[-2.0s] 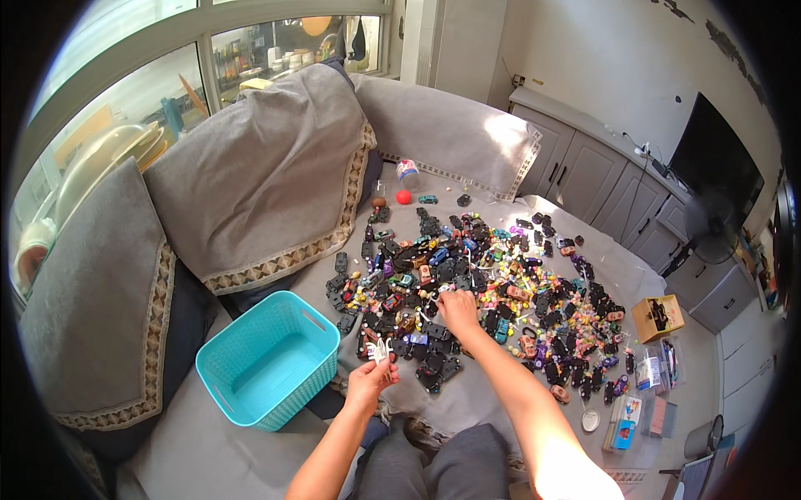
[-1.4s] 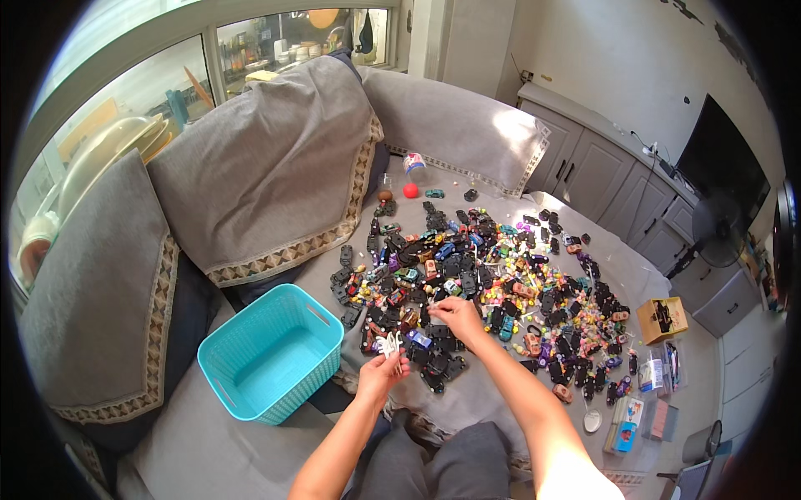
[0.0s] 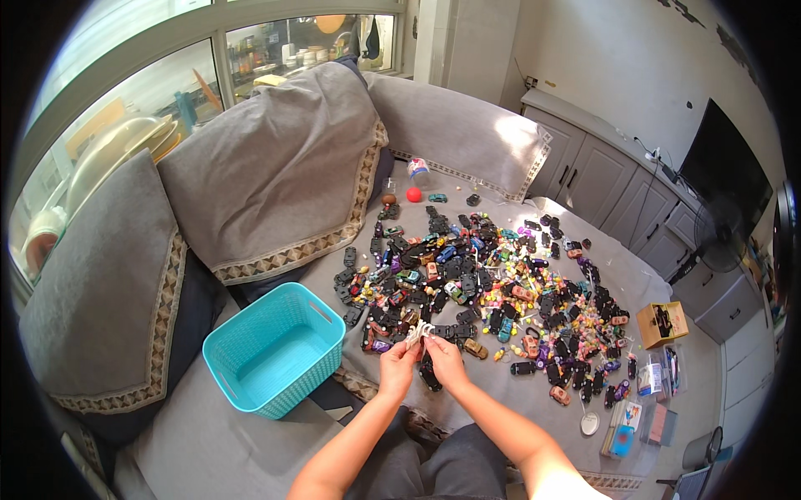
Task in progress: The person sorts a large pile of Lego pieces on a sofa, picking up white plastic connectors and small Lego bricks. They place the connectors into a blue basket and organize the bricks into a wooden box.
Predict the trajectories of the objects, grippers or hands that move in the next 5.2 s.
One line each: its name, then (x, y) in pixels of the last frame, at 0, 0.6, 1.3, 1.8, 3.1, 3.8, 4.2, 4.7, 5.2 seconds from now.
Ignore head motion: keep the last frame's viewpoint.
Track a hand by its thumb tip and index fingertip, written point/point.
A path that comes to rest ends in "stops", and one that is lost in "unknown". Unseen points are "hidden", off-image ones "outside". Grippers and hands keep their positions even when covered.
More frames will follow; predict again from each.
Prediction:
bunch of white floss picks and swabs: (416, 335) (411, 328) (369, 332) (374, 335) (423, 323) (416, 321) (412, 320) (412, 320) (428, 322)
white floss pick: hidden hidden (383, 297) (421, 300) hidden hidden hidden hidden hidden
white floss pick: hidden hidden hidden hidden hidden hidden (479, 285) (478, 294) (484, 301)
left hand: (418, 344)/(422, 340) (409, 338)/(411, 334) (379, 337)/(386, 337) (384, 339)/(391, 340) (434, 324)/(440, 324) unknown
right hand: (427, 339)/(417, 339) (417, 334)/(412, 328) (390, 302)/(388, 292) (433, 307)/(431, 302) (497, 300)/(498, 300) (486, 278)/(486, 283) (477, 293)/(490, 286) (476, 300)/(484, 292) (489, 310)/(488, 309)

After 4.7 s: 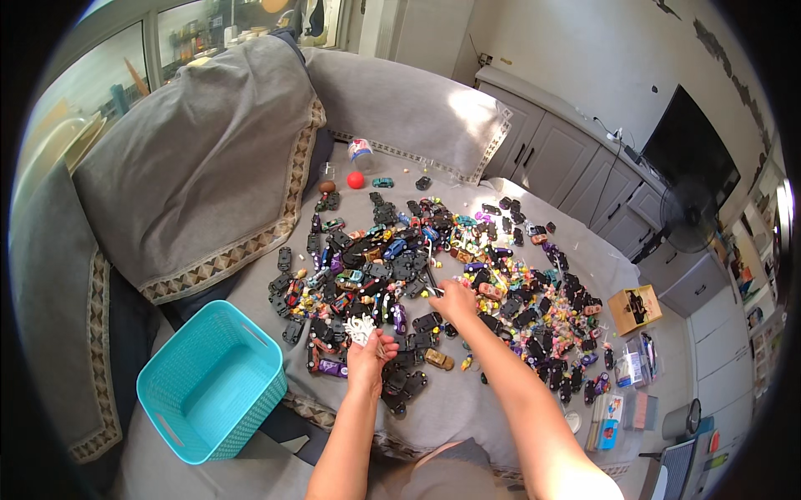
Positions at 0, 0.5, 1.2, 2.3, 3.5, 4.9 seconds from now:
bunch of white floss picks and swabs: (360, 331) (379, 332) (382, 331) (386, 330) (387, 321) (380, 325)
white floss pick: (434, 291) (443, 302) (410, 354) (418, 313) (403, 323) hidden
left hand: (373, 331)/(380, 330) (387, 336)/(396, 335) (388, 331)/(397, 326) (399, 333)/(409, 334) (389, 334)/(389, 332) (386, 336)/(387, 335)
right hand: (433, 299)/(441, 288) (450, 313)/(448, 310) (404, 341)/(401, 343) (417, 325)/(416, 323) (409, 315)/(406, 315) (431, 292)/(444, 281)

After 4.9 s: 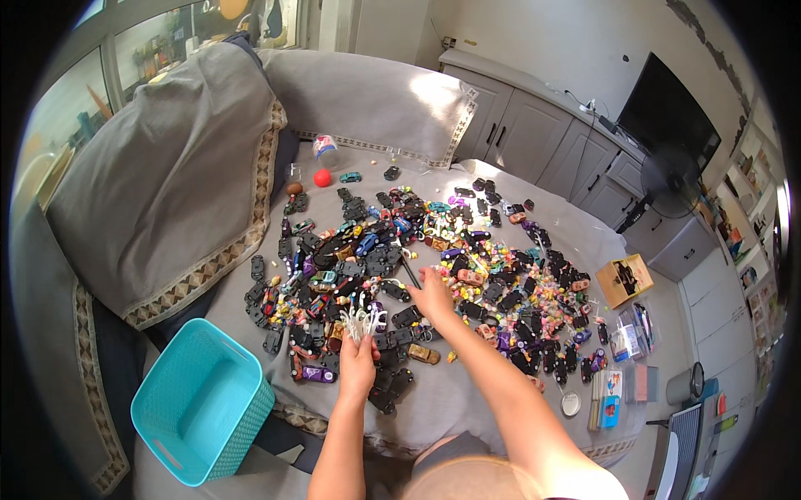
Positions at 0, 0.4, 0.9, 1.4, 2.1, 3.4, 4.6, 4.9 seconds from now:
bunch of white floss picks and swabs: (359, 325) (367, 320) (386, 335) (437, 341) (451, 359) (371, 331) (383, 338) (382, 337)
black pen: (411, 274) (444, 275) (623, 306) (638, 324) hidden hidden hidden hidden
white floss pick: hidden hidden hidden hidden hidden (461, 281) (458, 319) (423, 320)
left hand: (367, 336)/(368, 335) (374, 335)/(377, 336) (398, 343)/(398, 341) (445, 350)/(444, 351) (458, 370)/(461, 372) (385, 337)/(387, 339) (396, 341)/(402, 343) (397, 339)/(405, 339)
right hand: (410, 285)/(422, 273) (449, 297)/(451, 298) (620, 330)/(622, 329) (641, 339)/(642, 335) (466, 352)/(453, 335) (464, 292)/(464, 290) (464, 324)/(471, 319) (423, 325)/(425, 327)

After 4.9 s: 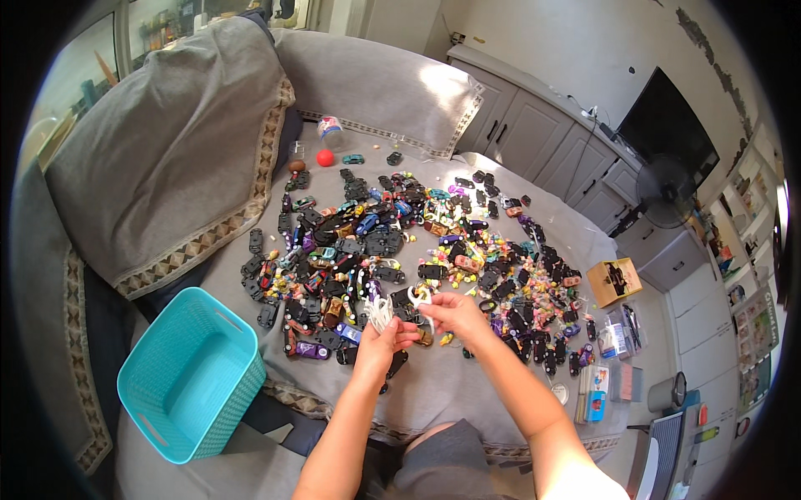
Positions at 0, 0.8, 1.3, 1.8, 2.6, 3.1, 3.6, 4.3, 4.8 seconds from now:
pink pen: hidden hidden hidden hidden hidden hidden hidden (465, 274) (481, 274)
white floss pick: hidden hidden (466, 288) (385, 310) hidden hidden hidden hidden hidden
left hand: (394, 318)/(401, 318) (386, 319)/(391, 318) (382, 319)/(386, 318) (380, 320)/(384, 320) (378, 319)/(380, 323) (381, 319)/(383, 321) (391, 320)/(396, 317) (391, 323)/(391, 325) (392, 324)/(393, 326)
right hand: (421, 304)/(422, 307) (443, 297)/(438, 292) (465, 292)/(469, 289) (394, 318)/(393, 317) (468, 264)/(458, 249) (479, 283)/(478, 274) (399, 310)/(394, 292) (473, 266)/(471, 265) (500, 273)/(499, 271)

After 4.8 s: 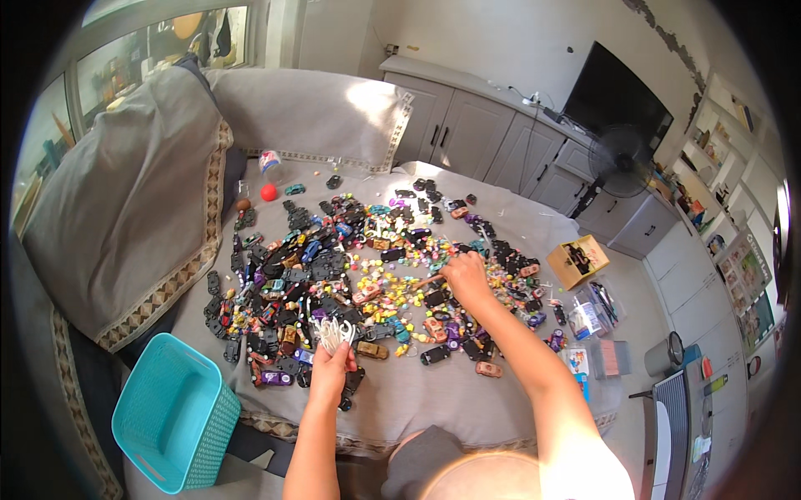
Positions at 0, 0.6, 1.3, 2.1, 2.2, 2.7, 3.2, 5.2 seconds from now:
bunch of white floss picks and swabs: (333, 336) (339, 343) (378, 335) (287, 353) (248, 351) (205, 228) (221, 232) (358, 362)
clear plastic jar: (242, 190) (242, 190) (242, 190) (242, 190) (242, 190) (242, 190) (242, 190) (391, 388)
pink pen: (429, 280) (585, 310) (599, 296) hidden hidden hidden hidden hidden
left hand: (345, 343)/(347, 345) (350, 349)/(349, 349) (390, 344)/(390, 347) (301, 361)/(302, 364) (265, 358)/(265, 357) (208, 240)/(209, 245) (227, 238)/(226, 240) (365, 373)/(362, 369)
right hand: (447, 276)/(446, 274) (586, 318)/(585, 312) (602, 318)/(600, 310) (478, 295)/(470, 281) (430, 301)/(421, 285) (299, 236)/(297, 214) (277, 230)/(275, 208) (409, 383)/(401, 373)

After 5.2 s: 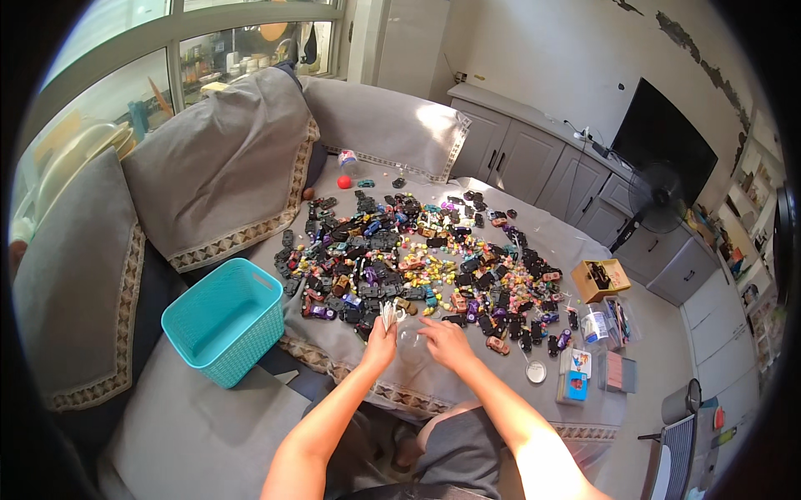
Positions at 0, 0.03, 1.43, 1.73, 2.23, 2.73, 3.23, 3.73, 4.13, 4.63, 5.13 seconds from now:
bunch of white floss picks and swabs: (390, 315) (393, 315) (417, 324) (417, 323) (416, 328) (412, 330) (417, 320) (304, 343) (294, 348) (287, 341) (282, 339)
clear plastic jar: (412, 337) (414, 337) (415, 331) (414, 328) (416, 331) (412, 334) (418, 323) (306, 347) (295, 350) (288, 345) (282, 343)
turquoise plastic basket: (224, 321) (224, 321) (224, 321) (224, 321) (224, 321) (224, 321) (205, 318) (159, 349) stops
left hand: (394, 325)/(392, 322) (396, 325)/(394, 321) (416, 350)/(407, 311) (414, 348)/(404, 311) (415, 350)/(401, 310) (367, 340)/(372, 303) (218, 338)/(212, 335) (182, 369)/(181, 363) (227, 363)/(217, 340) (300, 358)/(270, 328) (299, 362)/(260, 324)
right hand: (427, 339)/(423, 329) (429, 337)/(425, 326) (411, 330)/(419, 318) (410, 328)/(419, 312) (432, 320)/(432, 311) (423, 328)/(425, 323) (432, 318)/(432, 314) (315, 336)/(313, 333) (302, 339)/(303, 339) (302, 337)/(303, 335) (357, 339)/(353, 331)

